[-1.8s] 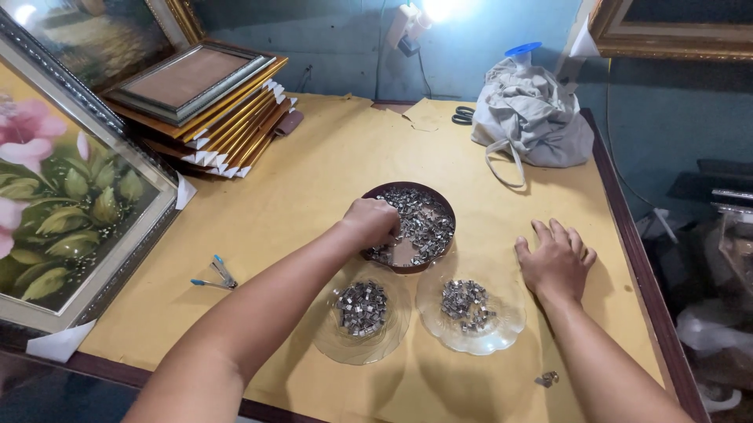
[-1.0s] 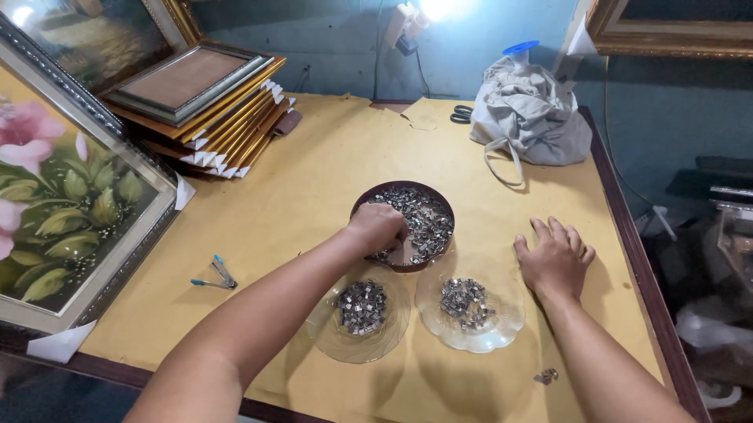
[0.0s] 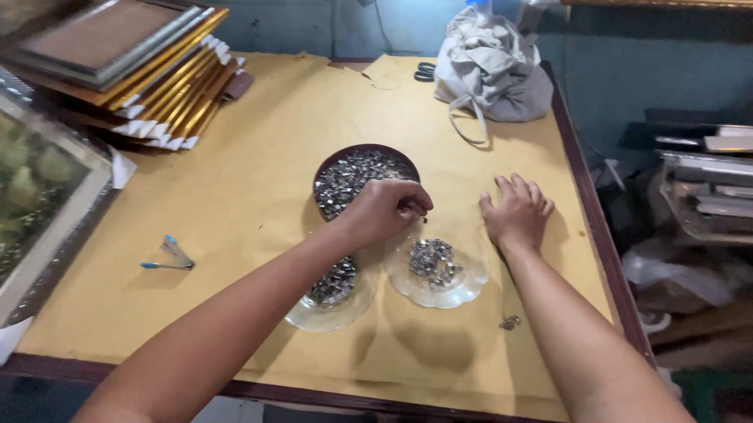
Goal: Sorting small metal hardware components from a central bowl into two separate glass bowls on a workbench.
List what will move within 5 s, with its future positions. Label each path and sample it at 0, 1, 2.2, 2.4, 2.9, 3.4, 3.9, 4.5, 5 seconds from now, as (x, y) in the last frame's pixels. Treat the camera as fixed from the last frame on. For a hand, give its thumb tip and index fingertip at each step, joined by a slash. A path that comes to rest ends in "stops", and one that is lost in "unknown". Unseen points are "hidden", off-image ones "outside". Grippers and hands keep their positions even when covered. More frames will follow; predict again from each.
small metal piece: hidden hidden hidden hidden hidden hidden (373, 197) (330, 241) hidden
left hand: (414, 219)/(428, 210) (386, 220)/(386, 218) (379, 208)/(384, 208) (376, 210)/(377, 207) (378, 198)/(377, 196) (370, 211)/(374, 209) (371, 198)/(371, 195) (332, 246)/(340, 240) (353, 212)/(355, 210)

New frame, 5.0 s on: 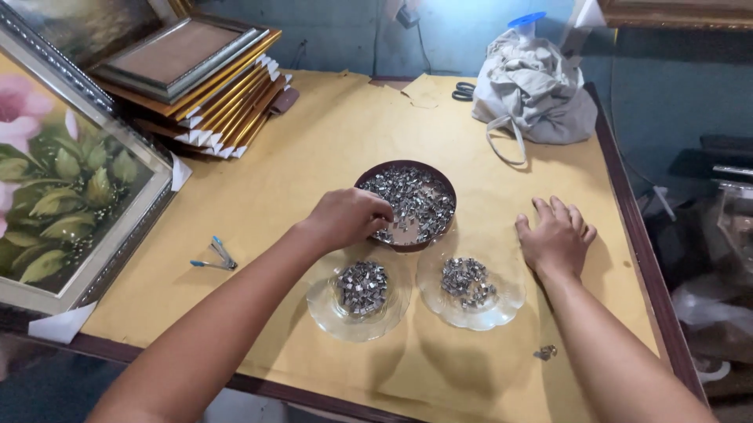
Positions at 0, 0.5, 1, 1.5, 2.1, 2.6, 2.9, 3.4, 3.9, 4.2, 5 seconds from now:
small metal piece: hidden hidden hidden (408, 220) (376, 248) hidden hidden hidden hidden hidden hidden
left hand: (386, 225)/(388, 223) (392, 231)/(393, 229) (389, 230)/(401, 232) (408, 222)/(408, 220) (371, 239)/(378, 244) (312, 243)/(321, 229) (305, 245)/(308, 220) (306, 245)/(304, 219) stops
right hand: (521, 217)/(535, 202) (524, 215)/(536, 202) (524, 216)/(537, 202) (525, 217)/(537, 203) (521, 218)/(533, 204) (520, 219)/(533, 204) (525, 219)/(533, 208) (437, 204)/(438, 194) (387, 231)/(391, 226) (387, 222)/(387, 219) (377, 230)/(388, 227)

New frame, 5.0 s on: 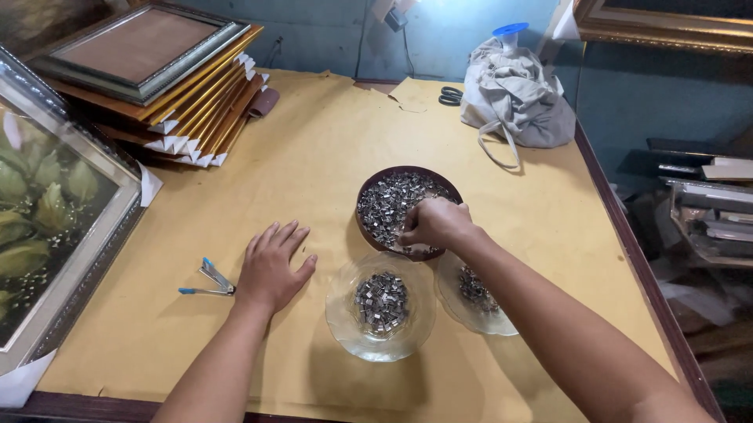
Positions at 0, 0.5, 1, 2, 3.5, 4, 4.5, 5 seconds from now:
small metal piece: hidden hidden (409, 233) (395, 251) hidden hidden hidden hidden
right hand: (397, 241)/(405, 236) (402, 230)/(403, 228) (408, 226)/(410, 227) (407, 250)/(402, 248) (408, 226)/(403, 226) (403, 215)/(406, 213) (390, 227)/(395, 224) (397, 219)/(392, 212)

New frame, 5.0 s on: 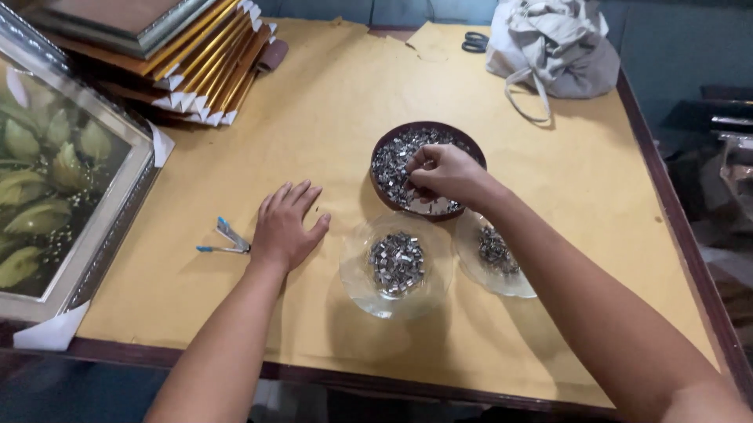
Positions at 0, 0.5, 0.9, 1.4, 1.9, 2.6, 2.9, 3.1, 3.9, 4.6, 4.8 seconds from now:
right hand: (415, 180)/(409, 173) (437, 171)/(423, 169) (434, 193)/(432, 190) (427, 181)/(425, 178) (422, 184)/(425, 181) (410, 184)/(395, 177) (424, 158)/(418, 151) (369, 189)/(366, 186) (413, 174)/(416, 161) (416, 184)/(426, 181) (410, 202)/(420, 199)

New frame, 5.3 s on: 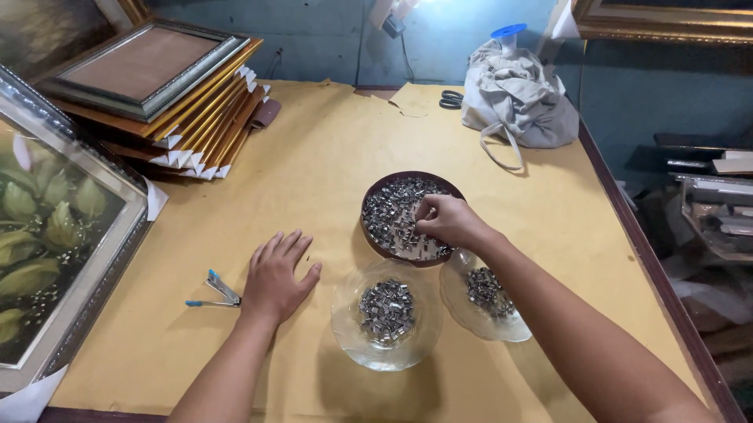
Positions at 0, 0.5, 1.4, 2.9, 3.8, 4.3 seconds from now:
small metal piece: hidden hidden hidden hidden (415, 233) (383, 252)
right hand: (415, 231)/(413, 223) (404, 242)/(399, 238) (428, 224)/(428, 221) (419, 239)/(416, 236) (413, 237)/(414, 233) (388, 253)/(382, 250)

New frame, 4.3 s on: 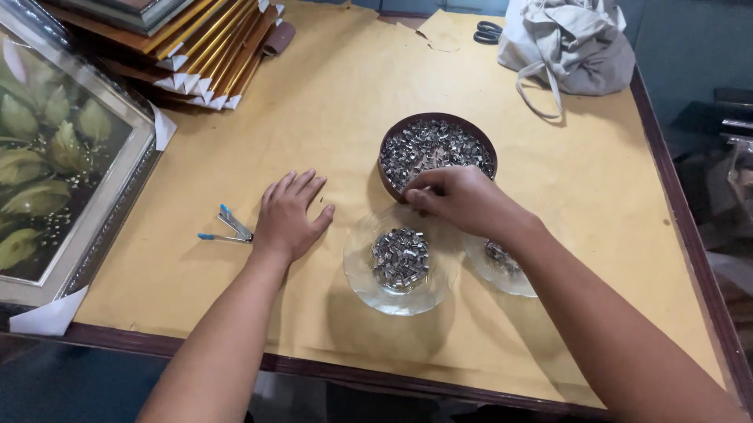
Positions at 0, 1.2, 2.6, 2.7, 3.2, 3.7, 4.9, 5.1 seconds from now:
small metal piece: hidden hidden (419, 179) (403, 199) hidden hidden hidden hidden
right hand: (411, 199)/(405, 196) (450, 172)/(450, 169) (421, 173)/(421, 170) (409, 197)/(409, 193) (427, 176)/(417, 164) (443, 170)/(439, 163) (418, 193)/(418, 191) (427, 178)/(425, 174)

